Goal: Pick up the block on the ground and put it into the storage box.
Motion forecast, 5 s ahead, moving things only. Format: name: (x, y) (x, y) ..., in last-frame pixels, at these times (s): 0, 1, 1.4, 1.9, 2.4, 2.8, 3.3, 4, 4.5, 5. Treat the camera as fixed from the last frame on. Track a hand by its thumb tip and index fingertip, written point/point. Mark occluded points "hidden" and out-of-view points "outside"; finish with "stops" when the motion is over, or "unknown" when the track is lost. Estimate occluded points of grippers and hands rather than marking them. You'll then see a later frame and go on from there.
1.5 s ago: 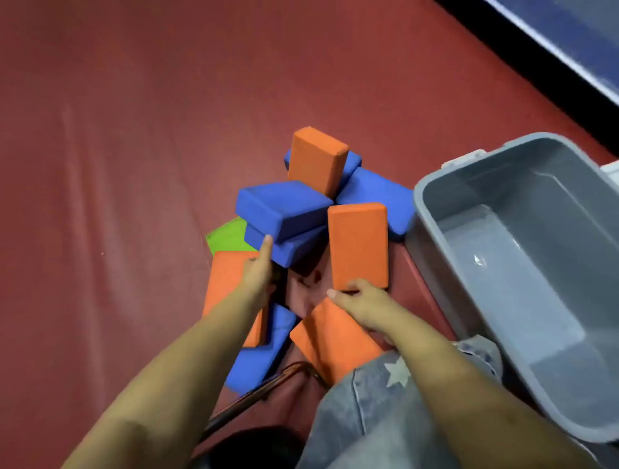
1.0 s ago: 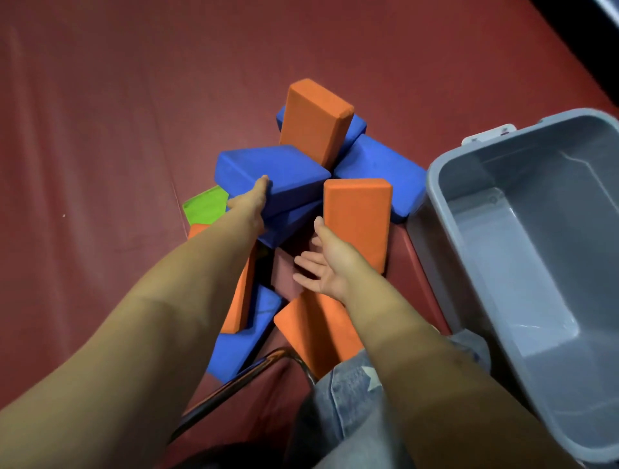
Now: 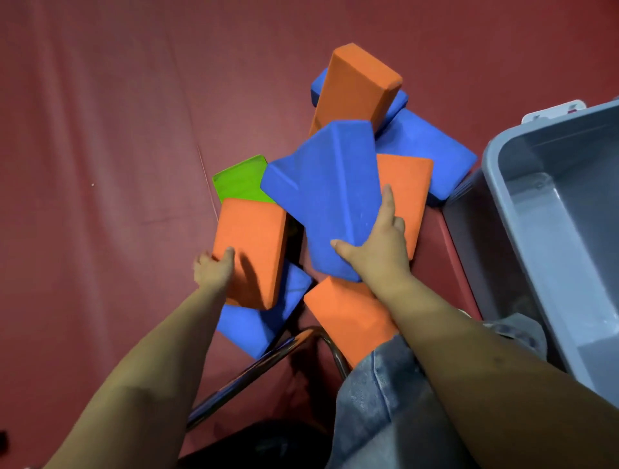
blue foam block: (340, 198) (329, 198) (383, 140) outside outside (593, 311) stops
orange foam block: (251, 251) (269, 268) (261, 151) outside (593, 220) (579, 192) stops
orange foam block: (350, 317) (350, 317) (350, 317) (350, 317) (350, 317) (350, 317) (358, 311) (361, 291) (360, 209) (354, 231)
blue foam block: (261, 314) (261, 314) (261, 314) (261, 314) (261, 314) (261, 314) (261, 314) (261, 314) (261, 314) (273, 302)
left hand: (229, 250)/(205, 257) (257, 256)/(228, 271) (258, 165)/(196, 118) outside outside/(600, 203) (327, 265)/(315, 270) (351, 287)/(324, 274) (351, 302)/(336, 260) (277, 249)/(245, 223) (272, 280)/(240, 275)
right hand: (333, 242)/(387, 185) (322, 243)/(373, 182) (391, 219)/(498, 132) outside outside (382, 280)/(400, 248) (386, 272)/(401, 242) (377, 301)/(386, 236) (351, 237)/(386, 183) (343, 245)/(376, 201)

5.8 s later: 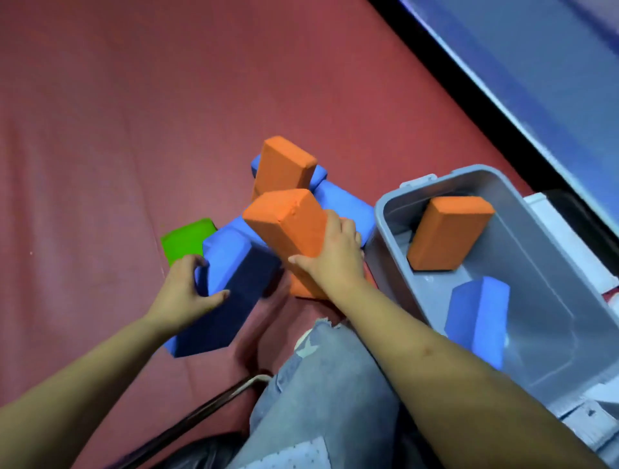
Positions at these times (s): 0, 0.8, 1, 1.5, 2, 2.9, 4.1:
orange foam block: (295, 237) (573, 274) (531, 301) (532, 332) stops
blue foam block: (224, 292) (475, 237) (456, 270) (460, 262) stops
orange foam block: (302, 288) (302, 288) (302, 288) (302, 288) (318, 257) (306, 257) (328, 250)
blue foam block: (237, 230) (237, 230) (237, 230) (237, 230) (237, 230) (251, 246) (255, 221)
left hand: (227, 295)/(206, 269) (557, 303)/(537, 254) (530, 301)/(516, 239) (296, 241)/(278, 216) (287, 266)/(280, 265) (240, 277)/(258, 300) (259, 240)/(220, 225)
right hand: (289, 255)/(326, 209) outside (565, 360)/outside (337, 297)/(362, 254) (322, 281)/(340, 270) (292, 276)/(318, 270) (313, 255)/(324, 235)

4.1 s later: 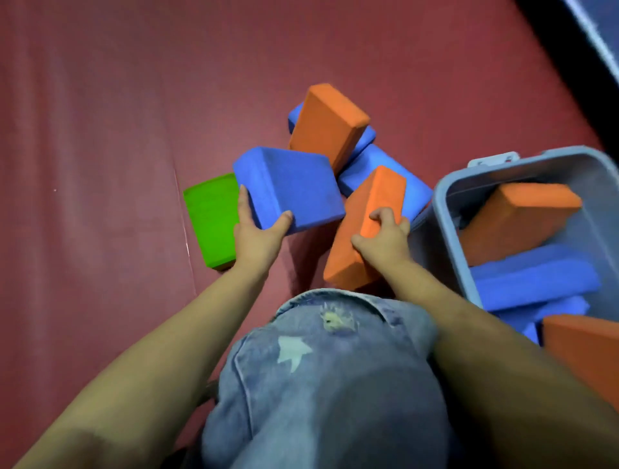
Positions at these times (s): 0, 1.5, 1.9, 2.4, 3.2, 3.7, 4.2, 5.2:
orange foam block: (366, 228) (544, 300) stops
blue foam block: (288, 188) (485, 298) stops
green foam block: (213, 219) (213, 219) (213, 219) (224, 221) (243, 203) (258, 160) (264, 157) outside
orange foam block: (327, 126) (327, 126) (327, 126) (327, 126) (327, 126) (325, 133) (321, 149) outside
left hand: (292, 212)/(247, 187) (459, 235)/(437, 202) (298, 205)/(295, 209) (210, 242)/(189, 251) (253, 220)/(244, 237) (254, 170)/(233, 182) (263, 167)/(237, 170) outside
right hand: (353, 236)/(369, 214) (463, 280)/(506, 234) (329, 222)/(358, 204) (265, 240)/(283, 237) (280, 242)/(298, 243) (326, 126)/(370, 97) (317, 164)/(335, 143) outside

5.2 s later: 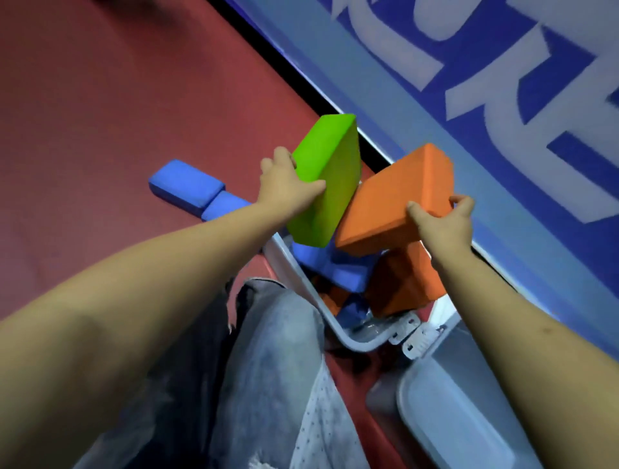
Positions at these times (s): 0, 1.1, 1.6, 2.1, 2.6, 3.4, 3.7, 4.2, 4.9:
green foam block: (325, 179) (297, 202) (298, 193) stops
orange foam block: (397, 201) (345, 194) (351, 202) stops
blue foam block: (187, 186) (187, 186) (187, 186) (187, 186) (192, 182) (129, 161) (125, 117) (271, 78) (307, 185)
blue foam block: (225, 205) (225, 205) (225, 205) (225, 205) (240, 212) (212, 150) (218, 94) (406, 127) (355, 227)
left hand: (323, 183)/(295, 166) (296, 201)/(286, 182) (182, 182)/(172, 171) (175, 194)/(160, 193) (197, 193)/(206, 173) (142, 175)/(125, 151) (138, 135)/(111, 105) (273, 107)/(249, 67) (326, 173)/(312, 168)
right hand: (409, 200)/(446, 197) (334, 226)/(356, 193) (214, 200)/(235, 177) (226, 217)/(225, 237) (235, 222)/(226, 234) (202, 161)/(217, 170) (206, 108)/(234, 124) (380, 134)/(421, 160) (345, 229)/(397, 221)

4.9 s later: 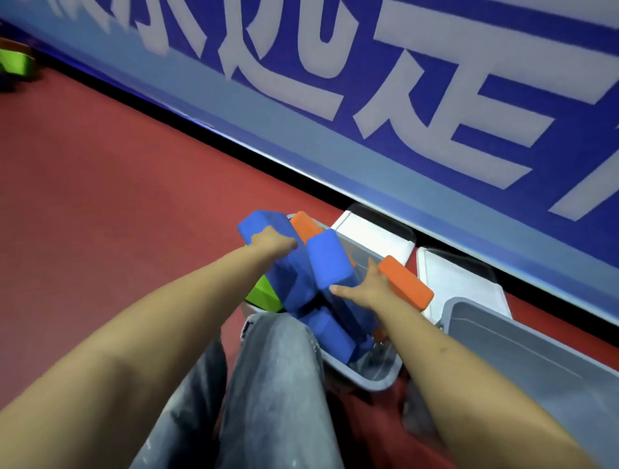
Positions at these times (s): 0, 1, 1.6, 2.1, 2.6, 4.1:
blue foam block: (279, 259) (342, 279) hidden hidden hidden hidden
blue foam block: (339, 280) (336, 295) stops
blue foam block: hidden outside outside outside outside (500, 409)
orange foam block: hidden hidden outside outside outside (535, 455)
left hand: (293, 241)/(276, 238) (576, 424)/(568, 415) outside outside outside outside
right hand: (331, 288)/(371, 258) (591, 433)/(618, 459) outside outside outside outside

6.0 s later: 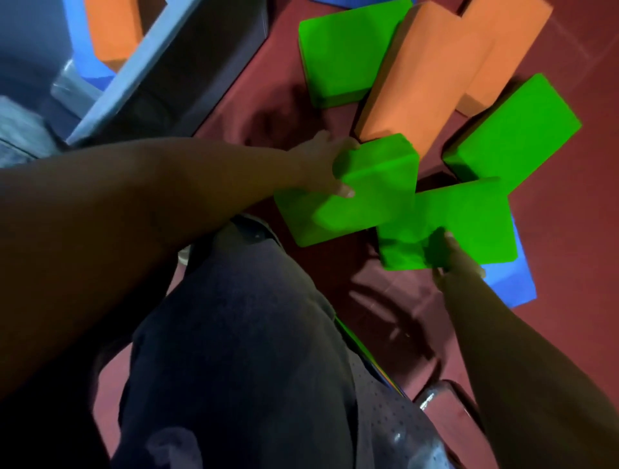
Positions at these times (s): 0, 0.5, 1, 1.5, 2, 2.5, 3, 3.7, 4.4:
green foam block: (348, 191) (335, 158) outside outside outside (10, 87) stops
green foam block: hidden (425, 204) outside outside outside stops
green foam block: (348, 53) (348, 53) (348, 53) (348, 53) (348, 53) (348, 53) (355, 43) (358, 40) (313, 40)
orange foam block: (421, 77) (421, 77) (421, 77) (421, 77) (421, 77) (421, 77) (421, 77) (430, 84) (414, 128)
left hand: (352, 195)/(354, 143) (336, 165)/(331, 102) outside outside unknown

